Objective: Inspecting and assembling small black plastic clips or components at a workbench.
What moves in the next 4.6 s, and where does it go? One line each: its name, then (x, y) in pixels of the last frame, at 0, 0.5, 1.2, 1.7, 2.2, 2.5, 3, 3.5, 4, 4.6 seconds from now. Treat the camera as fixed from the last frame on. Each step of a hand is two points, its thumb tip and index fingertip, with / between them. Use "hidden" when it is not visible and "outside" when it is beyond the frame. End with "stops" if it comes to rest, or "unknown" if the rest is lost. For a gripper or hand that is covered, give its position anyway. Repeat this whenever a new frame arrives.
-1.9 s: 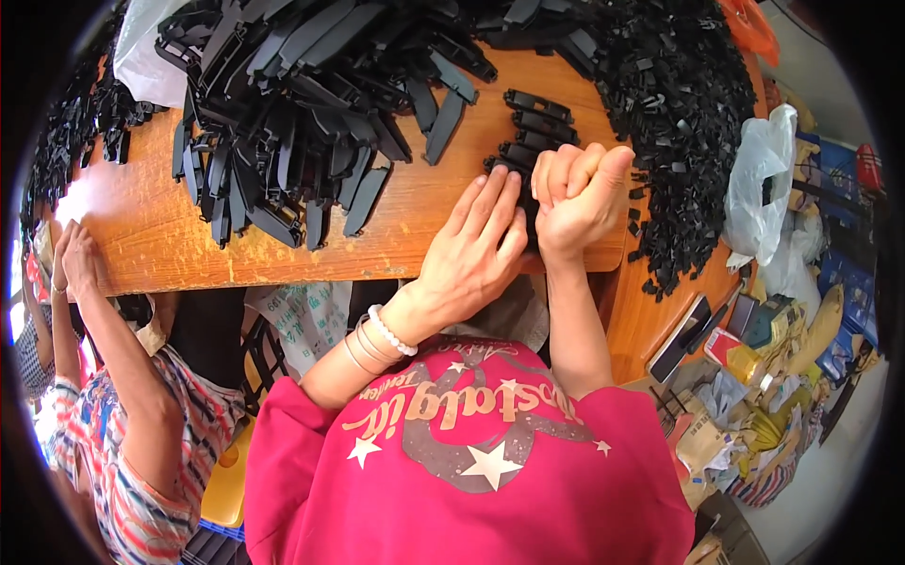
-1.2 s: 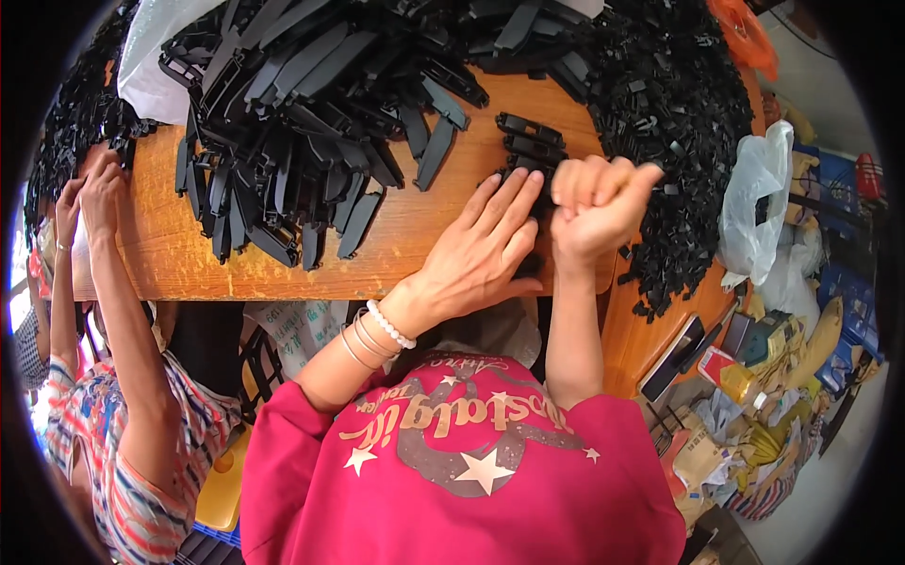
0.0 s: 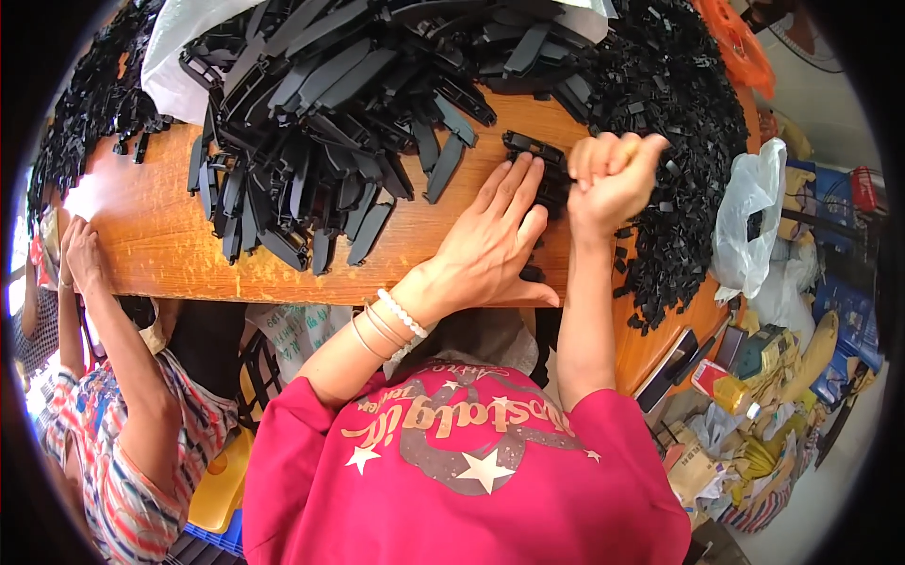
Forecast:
bunch of assembled black plastic clips: (540, 172) (537, 182) (515, 296) hidden hidden hidden hidden hidden hidden hidden
long black plastic clip: hidden hidden (583, 378) (523, 368) (492, 326) (514, 297) (535, 281) (530, 284) (516, 329) (530, 337)
small black plastic insert: hidden hidden hidden hidden hidden hidden hidden hidden (585, 313) (555, 317)
left hand: (557, 301)/(532, 216) (559, 289)/(523, 201) (514, 324)/(531, 264) (509, 370)/(510, 319) (490, 331)/(484, 320) (525, 307)/(518, 277) (551, 288)/(536, 271) (538, 293)/(537, 275) (528, 324)/(517, 300) (520, 331)/(533, 292)
right hand: (670, 141)/(619, 176) (625, 116)/(583, 158) (661, 366)/(618, 387) (572, 346)/(548, 356) (626, 224)/(630, 218) (623, 234)/(626, 225) (634, 208)/(640, 201) (659, 230)/(662, 223) (579, 318)/(583, 305) (554, 325)/(564, 318)

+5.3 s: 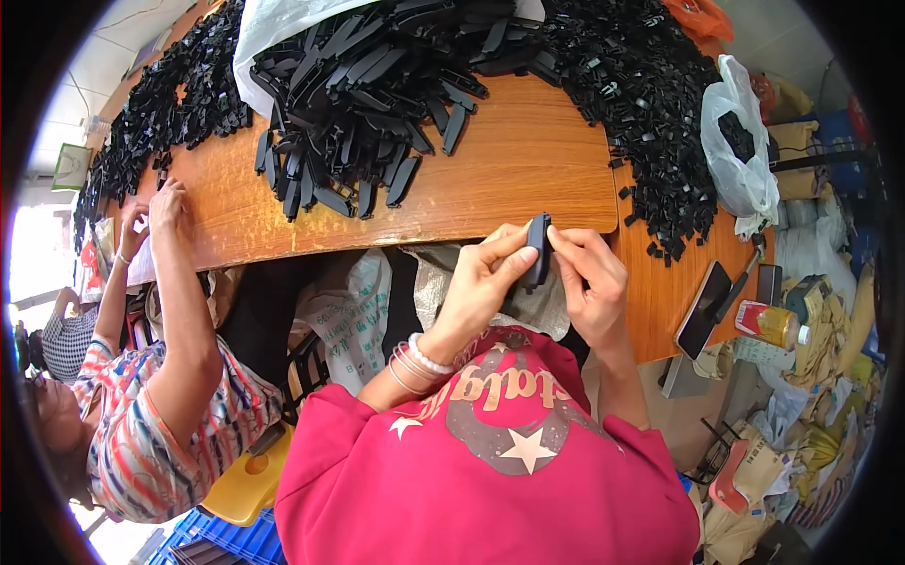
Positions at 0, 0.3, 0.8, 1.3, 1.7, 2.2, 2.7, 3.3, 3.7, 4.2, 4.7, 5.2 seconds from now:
long black plastic clip: (536, 250) (516, 262) (549, 142) stops
long black plastic clip: hidden hidden (474, 133) (471, 165) (468, 166) (514, 208) (516, 220) (527, 227) (533, 226) (505, 249) (539, 166) (543, 150)
small black plastic insert: hidden hidden hidden hidden (625, 146) (589, 190) (544, 212) (547, 211) (544, 209) hidden hidden hidden
left hand: (537, 255)/(543, 227) (515, 239)/(531, 260) (451, 156)/(454, 137) (478, 196)/(478, 168) (459, 188)/(460, 163) (493, 199)/(524, 199) (503, 212)/(520, 195) (513, 224)/(531, 199) (525, 234)/(534, 202) (496, 229)/(515, 253) (404, 197)/(400, 188) (429, 199)/(413, 193)
right hand: (557, 256)/(551, 232) (546, 252)/(537, 228) (582, 167)/(583, 154) (619, 155)/(619, 152) (615, 142)/(623, 145) (588, 189)/(584, 178) (550, 220)/(546, 196) (552, 221)/(557, 213) (547, 241)/(553, 211) (536, 246)/(527, 214) (555, 186)/(562, 170) (625, 190)/(628, 184)

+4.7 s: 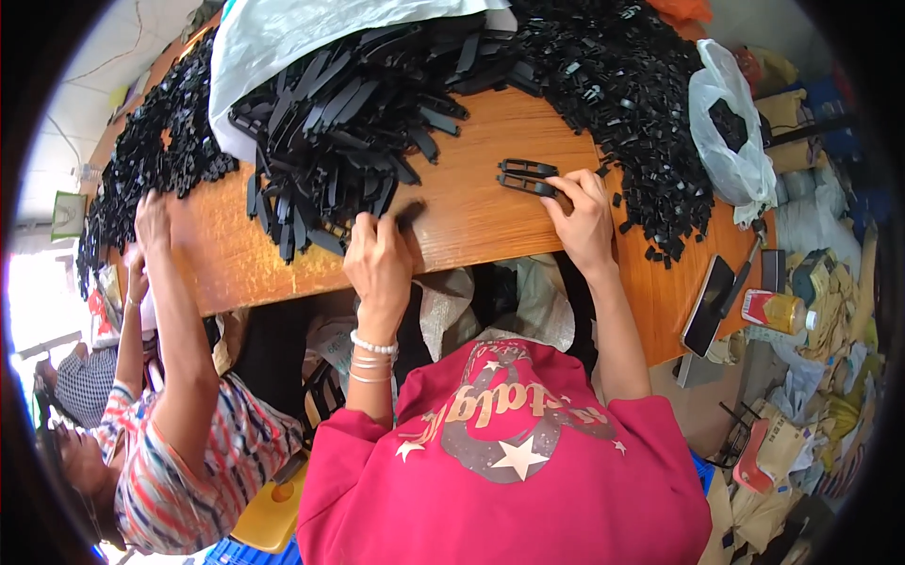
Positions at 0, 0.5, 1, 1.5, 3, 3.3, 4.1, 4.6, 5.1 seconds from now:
long black plastic clip: (526, 184) (530, 163) stops
long black plastic clip: (407, 216) (411, 224) (502, 252) (514, 269) (533, 176) stops
long black plastic clip: hidden hidden hidden hidden (371, 100) (471, 207) (508, 239) (496, 254) (518, 268)
small black plastic insert: hidden (615, 199) (570, 218) (527, 247) hidden hidden hidden hidden hidden
small black plastic insert: hidden hidden hidden hidden hidden hidden (646, 166) (558, 216) (533, 250)
left hand: (396, 226)/(392, 218) (421, 226)/(404, 222) (486, 245)/(507, 220) (513, 273)/(517, 237) (372, 116)/(367, 115) (451, 202)/(463, 199) (493, 225)/(522, 217) (481, 224)/(508, 232) (520, 260)/(525, 234)
right hand: (547, 197)/(552, 181) (619, 192)/(621, 186) (580, 221)/(585, 213) (533, 264)/(537, 245) (644, 204)/(646, 200) (616, 182)/(632, 178) (639, 166)/(643, 155) (563, 224)/(564, 215) (541, 255)/(543, 246)

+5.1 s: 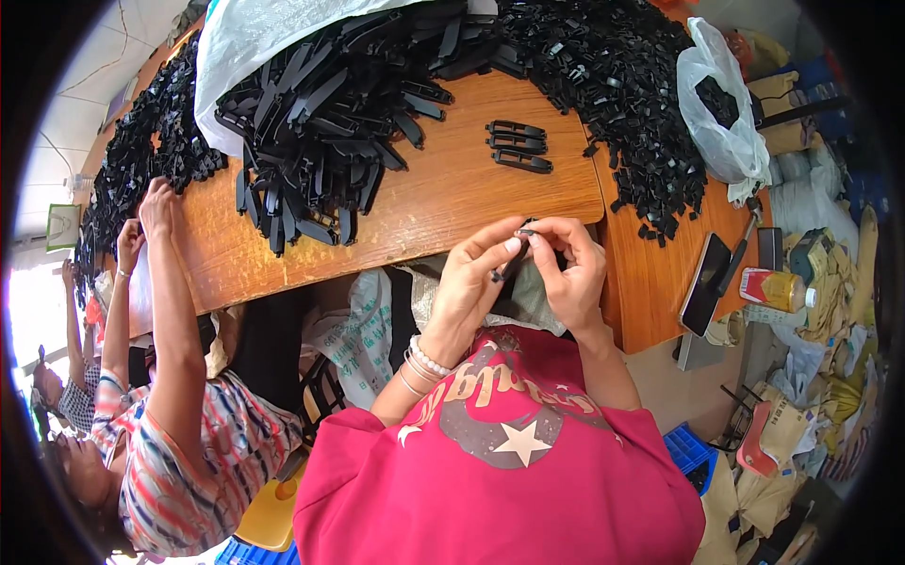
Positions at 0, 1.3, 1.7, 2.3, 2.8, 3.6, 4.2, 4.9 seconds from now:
long black plastic clip: (511, 251) (512, 251) (501, 269) (523, 168) stops
long black plastic clip: hidden hidden hidden hidden (319, 155) (507, 241) (503, 258) (523, 184)
left hand: (511, 243)/(516, 217) (508, 265)/(520, 232) (496, 261)/(512, 270) (312, 104)/(307, 98) (328, 129)/(326, 127) (490, 235)/(516, 216) (487, 244)/(514, 249) (315, 77)/(302, 62)
right hand: (532, 236)/(534, 227) (541, 256)/(519, 224) (519, 263)/(513, 243) (567, 167)/(570, 158) (610, 165)/(615, 159) (527, 227)/(534, 216) (526, 254)/(522, 230) (570, 195)/(581, 187)

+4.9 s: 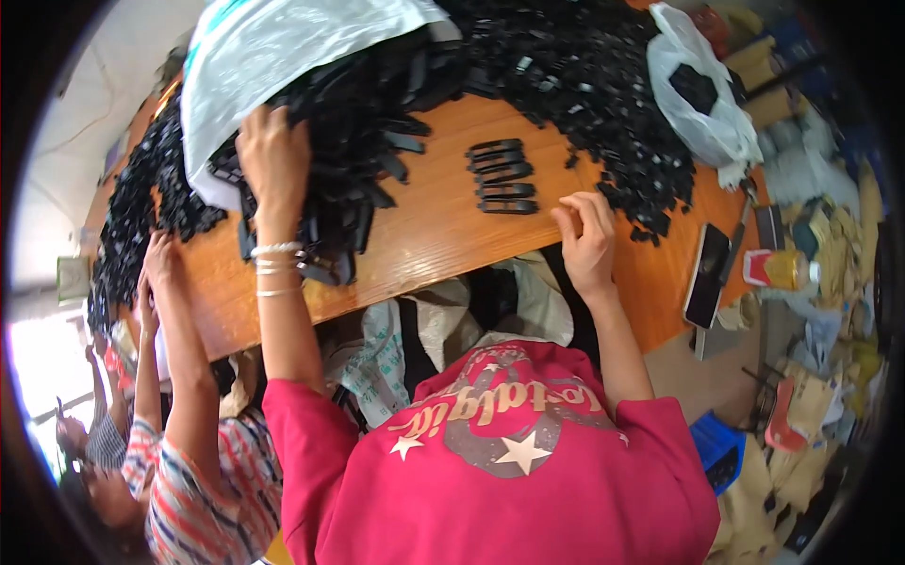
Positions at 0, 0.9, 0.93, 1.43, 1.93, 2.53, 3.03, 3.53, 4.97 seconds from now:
long black plastic clip: hidden (486, 246) (486, 250) (500, 292) (490, 280) (501, 294) (495, 300) (512, 242) (507, 206)
small black plastic insert: hidden hidden hidden hidden (617, 158) (509, 266) (501, 272) hidden hidden
left hand: (301, 123)/(287, 109) (501, 253)/(487, 234) (502, 255)/(487, 236) (501, 304)/(500, 276) (475, 271)/(494, 254) (492, 292)/(511, 262) (491, 296)/(501, 264) (384, 216)/(383, 211) (476, 270)/(474, 255)
right hand: (562, 210)/(571, 201) (600, 167)/(602, 161) (599, 169)/(600, 163) (609, 162)/(610, 158) (614, 159)/(616, 153) (515, 276)/(522, 265) (514, 299)/(505, 278) (532, 249)/(532, 232) (517, 262)/(516, 246)

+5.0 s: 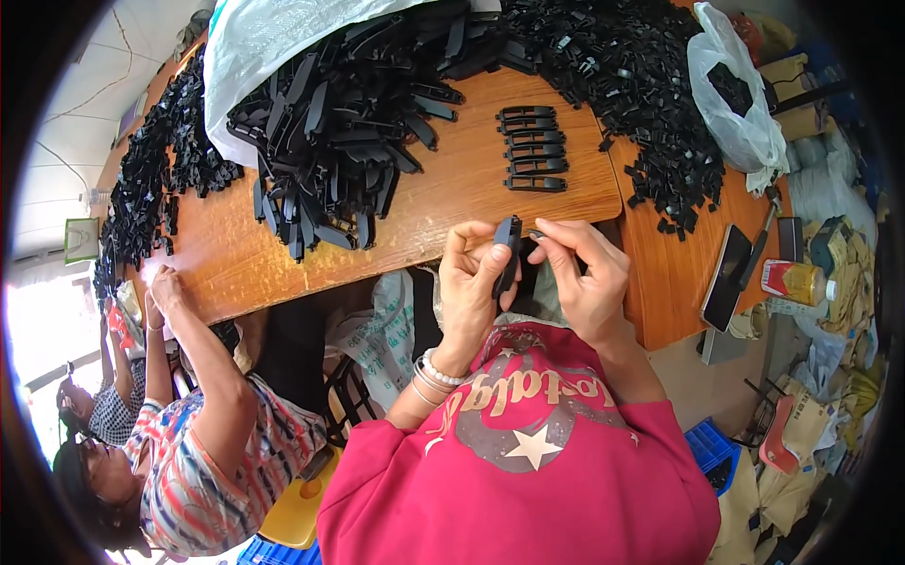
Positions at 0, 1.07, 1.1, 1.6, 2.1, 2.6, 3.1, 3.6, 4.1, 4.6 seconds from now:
long black plastic clip: (506, 256) (506, 278) (505, 277) (540, 198) stops
long black plastic clip: hidden hidden hidden (314, 112) (310, 152) (466, 204) (485, 232) (522, 254) stops
small black plastic insert: hidden hidden hidden hidden hidden hidden (585, 163) (549, 237) (528, 233) (526, 229)
left hand: (499, 244)/(497, 229) (503, 243)/(518, 283) (498, 240)/(510, 273) (324, 112)/(303, 112) (325, 157)/(304, 148) (442, 202)/(455, 192) (464, 234)/(473, 204) (513, 274)/(517, 248) (518, 280)/(522, 236) (513, 269)/(528, 259)
right hand: (542, 239)/(543, 222) (529, 270)/(524, 245) (533, 266)/(529, 243) (564, 208)/(572, 191) (644, 146)/(644, 135) (606, 121)/(617, 120) (587, 170)/(585, 158) (550, 242)/(546, 224) (536, 251)/(538, 231) (543, 265)/(527, 235)

